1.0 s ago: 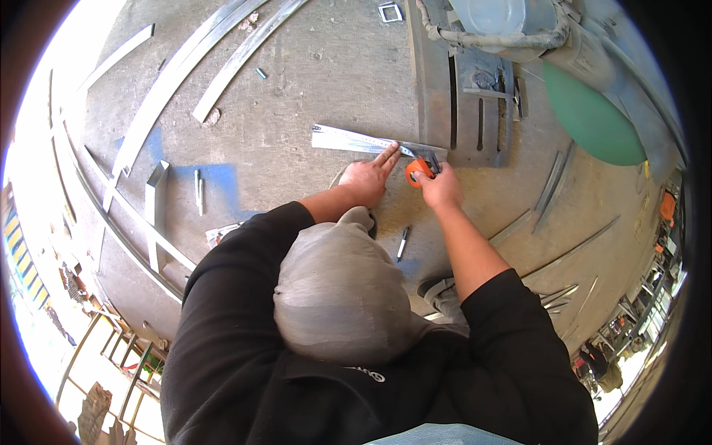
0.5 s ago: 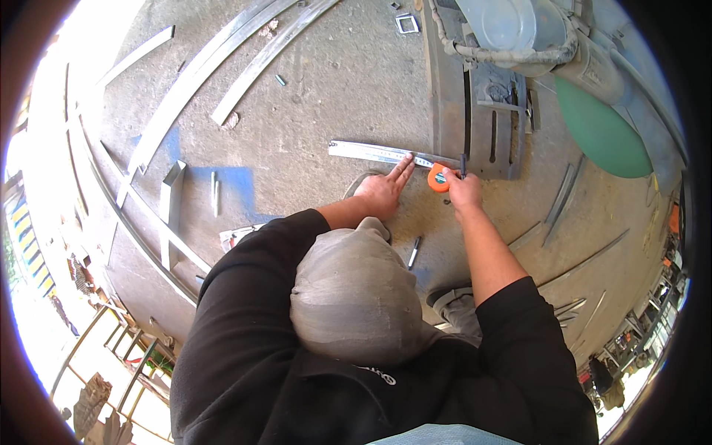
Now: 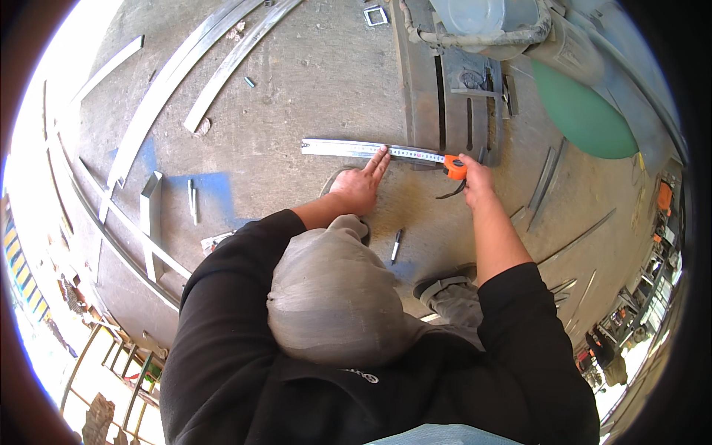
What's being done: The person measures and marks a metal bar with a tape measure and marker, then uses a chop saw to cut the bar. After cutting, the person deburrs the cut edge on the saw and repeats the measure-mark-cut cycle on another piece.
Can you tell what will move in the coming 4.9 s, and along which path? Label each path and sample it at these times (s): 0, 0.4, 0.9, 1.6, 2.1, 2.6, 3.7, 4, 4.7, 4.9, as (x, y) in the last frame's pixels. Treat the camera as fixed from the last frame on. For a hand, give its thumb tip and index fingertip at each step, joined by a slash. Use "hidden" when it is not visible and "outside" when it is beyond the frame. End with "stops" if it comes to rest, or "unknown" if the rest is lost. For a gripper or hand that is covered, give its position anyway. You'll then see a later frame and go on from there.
orange tape measure: (455, 167) (447, 164) (446, 165) (446, 170) (439, 177) hidden (453, 172) (453, 171) (454, 172) (441, 173)
black marker pen: (459, 155) (474, 155) (472, 159) (476, 159) (447, 144) (430, 144) (414, 146) (412, 146) (425, 146) (464, 151)
left hand: (369, 195)/(384, 155) (368, 190)/(391, 156) (396, 177)/(414, 154) (395, 176)/(417, 155) (398, 178)/(414, 154) (397, 179)/(412, 156) (397, 180)/(399, 171) (395, 181)/(401, 169) (396, 180)/(405, 163) (397, 178)/(417, 157)
right hand: (459, 152)/(459, 160) (455, 147)/(455, 162) (455, 151)/(455, 166) (458, 154)/(464, 163) (448, 123)/(427, 146) (411, 143)/(409, 144) (403, 146)/(402, 145) (402, 146)/(401, 145) (411, 142)/(407, 141) (445, 150)/(440, 145)

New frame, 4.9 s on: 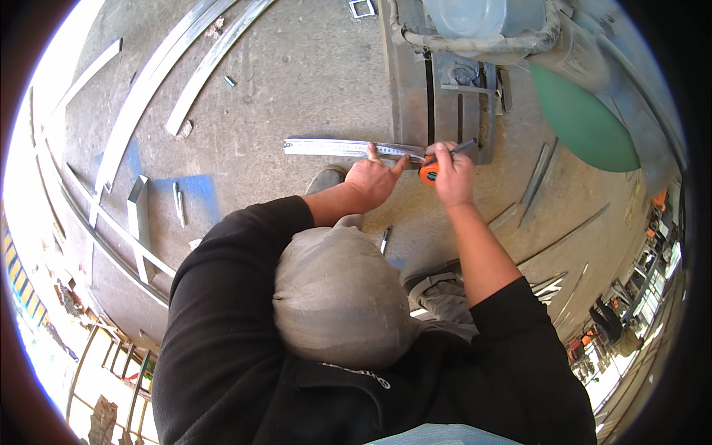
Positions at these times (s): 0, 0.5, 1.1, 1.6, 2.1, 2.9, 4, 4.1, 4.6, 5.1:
orange tape measure: (429, 172) (432, 169) (433, 165) (438, 165) (444, 165) (459, 169) (277, 151) hidden hidden hidden
black marker pen: (454, 150) (444, 160) (449, 154) (455, 156) (461, 155) (479, 163) (396, 204) (403, 207) (382, 211) (398, 340)
left hand: (384, 177)/(404, 154) (379, 176)/(404, 152) (376, 177)/(399, 153) (371, 179)/(391, 153) (370, 179)/(389, 155) (375, 196)/(390, 151) (278, 144)/(268, 143) (261, 136)/(252, 136) (192, 120)/(185, 122) (420, 357)/(393, 332)
right hand: (434, 149)/(429, 143) (427, 171)/(438, 169) (431, 157)/(439, 161) (438, 156)/(443, 163) (444, 156)/(449, 162) (461, 160)/(462, 166) (380, 223)/(388, 220) (392, 225)/(395, 224) (381, 242)/(384, 220) (384, 335)/(386, 315)

